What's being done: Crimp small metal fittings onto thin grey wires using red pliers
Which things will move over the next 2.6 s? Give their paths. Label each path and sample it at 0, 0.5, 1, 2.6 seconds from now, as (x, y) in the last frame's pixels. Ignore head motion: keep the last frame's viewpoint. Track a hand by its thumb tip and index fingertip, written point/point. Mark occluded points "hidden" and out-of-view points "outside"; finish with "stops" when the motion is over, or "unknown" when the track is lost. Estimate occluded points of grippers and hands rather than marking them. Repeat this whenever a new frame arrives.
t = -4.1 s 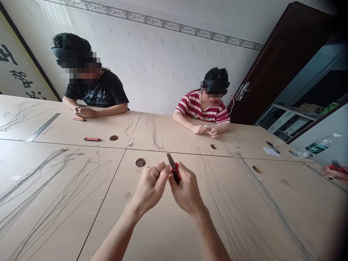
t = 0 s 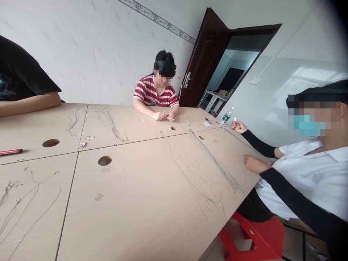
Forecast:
red and black pliers: hidden hidden (236, 223) (152, 132)

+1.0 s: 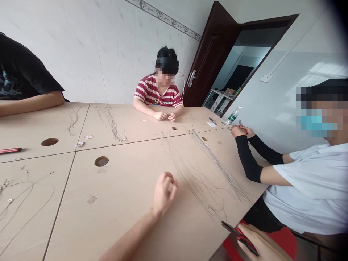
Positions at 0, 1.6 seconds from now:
red and black pliers: (240, 236) (152, 132)
left hand: (173, 182)/(175, 185) (143, 163)/(144, 169)
right hand: (240, 237)/(233, 230) (153, 137)/(154, 136)

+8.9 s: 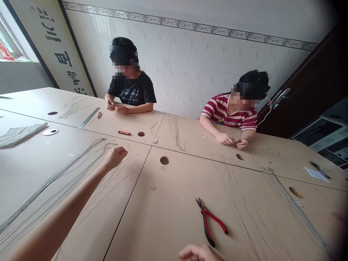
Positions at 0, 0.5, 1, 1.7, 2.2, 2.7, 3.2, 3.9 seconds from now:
thin grey wire with metal fitting: hidden hidden hidden hidden hidden (123, 181) (125, 178) (128, 160)
left hand: (129, 153)/(127, 154) (136, 152)/(135, 150) (131, 141)/(130, 147) (131, 150)/(130, 149) (136, 161)/(134, 160) (135, 160)/(133, 161) (129, 153)/(129, 158) (128, 171)/(132, 168)

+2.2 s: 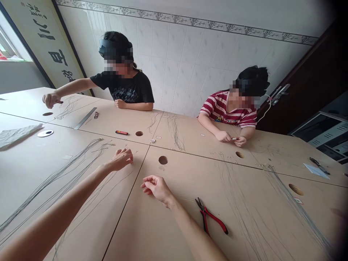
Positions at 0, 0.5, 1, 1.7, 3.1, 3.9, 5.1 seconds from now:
thin grey wire with metal fitting: hidden (120, 182) (123, 179) (126, 161) (174, 152) (204, 217) (191, 215)
left hand: (134, 161)/(131, 160) (132, 160)/(131, 161) (127, 153)/(127, 159) (126, 173)/(130, 168) (125, 170)/(127, 168) (218, 193)/(208, 200) (195, 186)/(195, 190)
right hand: (145, 183)/(143, 182) (138, 161)/(139, 160) (137, 161)/(139, 158) (128, 156)/(130, 156) (232, 132)/(244, 144) (229, 184)/(228, 190) (197, 180)/(194, 186)

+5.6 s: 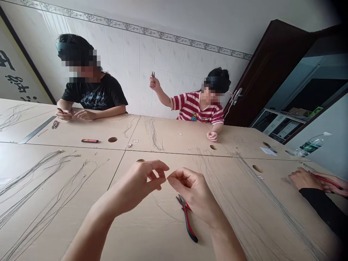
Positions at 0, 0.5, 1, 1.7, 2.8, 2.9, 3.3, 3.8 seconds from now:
left hand: (161, 178)/(168, 172) (166, 160)/(170, 168) (175, 184)/(173, 177) (169, 168)/(168, 176) (170, 161)/(172, 163) (174, 164)/(178, 162) (175, 164)/(172, 173) (175, 164)/(172, 173)
right hand: (167, 178)/(169, 185) (170, 171)/(172, 180) (178, 167)/(179, 177) (176, 167)/(174, 166) (181, 165)/(176, 166) (182, 165)/(177, 164) (183, 164)/(177, 167) (182, 165)/(179, 174)

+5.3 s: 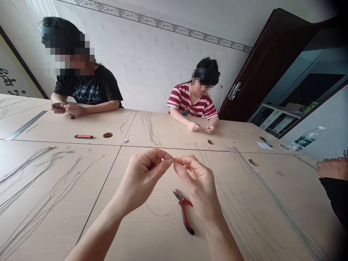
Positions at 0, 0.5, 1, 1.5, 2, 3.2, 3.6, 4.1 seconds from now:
left hand: (172, 158)/(172, 166) (170, 162)/(174, 165) (170, 158)/(168, 168) (172, 163)/(173, 165) (172, 161)/(168, 172) (174, 167)/(174, 170) (172, 164)/(172, 172) (171, 164)/(166, 175)
right hand: (175, 163)/(171, 164) (179, 160)/(178, 168) (179, 159)/(178, 168) (178, 159)/(177, 168) (176, 162)/(175, 171) (180, 161)/(180, 171) (177, 163)/(178, 171) (174, 167)/(170, 171)

